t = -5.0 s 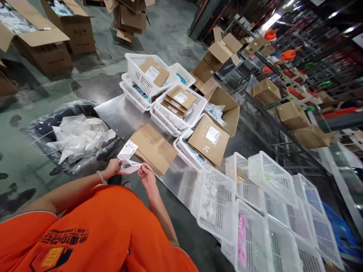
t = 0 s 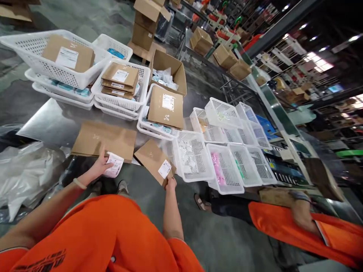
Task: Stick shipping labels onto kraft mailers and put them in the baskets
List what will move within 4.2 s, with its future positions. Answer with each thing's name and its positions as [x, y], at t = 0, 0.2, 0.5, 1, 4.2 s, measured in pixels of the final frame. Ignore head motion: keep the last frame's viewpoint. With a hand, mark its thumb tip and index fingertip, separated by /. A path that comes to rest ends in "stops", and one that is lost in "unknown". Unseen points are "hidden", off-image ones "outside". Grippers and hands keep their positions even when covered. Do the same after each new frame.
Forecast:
bunch of shipping labels: [113, 165] [116, 163] [114, 165] [114, 167] [91, 177]
left hand: [116, 163]/[106, 147] [119, 163]/[113, 146] [116, 165]/[117, 158] [119, 166]/[119, 160] [80, 170]/[75, 164]
right hand: [169, 171]/[169, 171] [166, 166]/[165, 168] [140, 165]/[143, 163] [120, 163]/[120, 162] [97, 177]/[101, 172]

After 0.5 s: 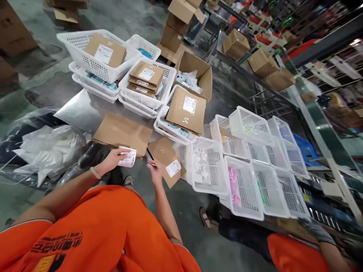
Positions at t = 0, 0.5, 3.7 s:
bunch of shipping labels: [127, 157] [127, 159] [105, 164]
left hand: [129, 158]/[130, 152] [131, 159]/[131, 154] [97, 156]/[93, 150]
right hand: [151, 163]/[153, 161] [132, 157]/[132, 156] [110, 166]/[114, 162]

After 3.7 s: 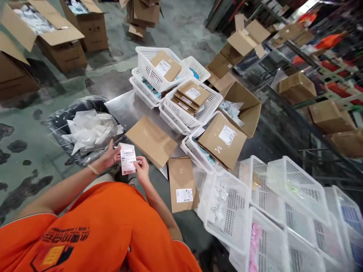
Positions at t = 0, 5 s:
bunch of shipping labels: [128, 159] [151, 164]
left hand: [126, 149]/[122, 142] [155, 168]/[150, 168]
right hand: [133, 163]/[136, 160] [169, 143]/[170, 142]

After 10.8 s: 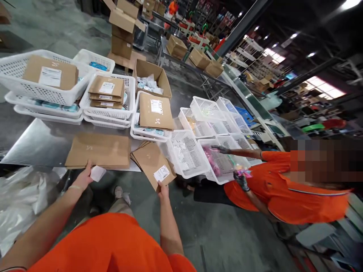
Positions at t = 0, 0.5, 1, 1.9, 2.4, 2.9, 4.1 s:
bunch of shipping labels: hidden hidden [95, 178] [86, 183] [99, 178] hidden [91, 178]
right hand: [159, 180]/[163, 180] [152, 183]/[157, 185] [139, 183]/[145, 179] [92, 185]/[91, 182] [102, 177]/[104, 175] [115, 144]/[116, 145] [120, 150]/[122, 146]

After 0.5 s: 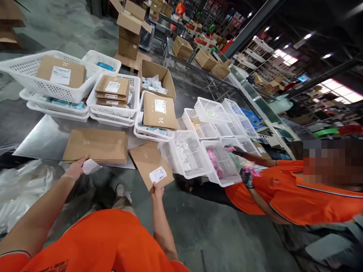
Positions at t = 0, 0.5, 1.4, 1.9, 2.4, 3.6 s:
bunch of shipping labels: hidden [99, 172] [89, 177] [102, 173] hidden [94, 173]
right hand: [153, 182]/[158, 184] [140, 181]/[146, 177] [95, 179]/[94, 176] [105, 173]/[107, 171] [119, 141]/[120, 142] [123, 148]/[125, 144]

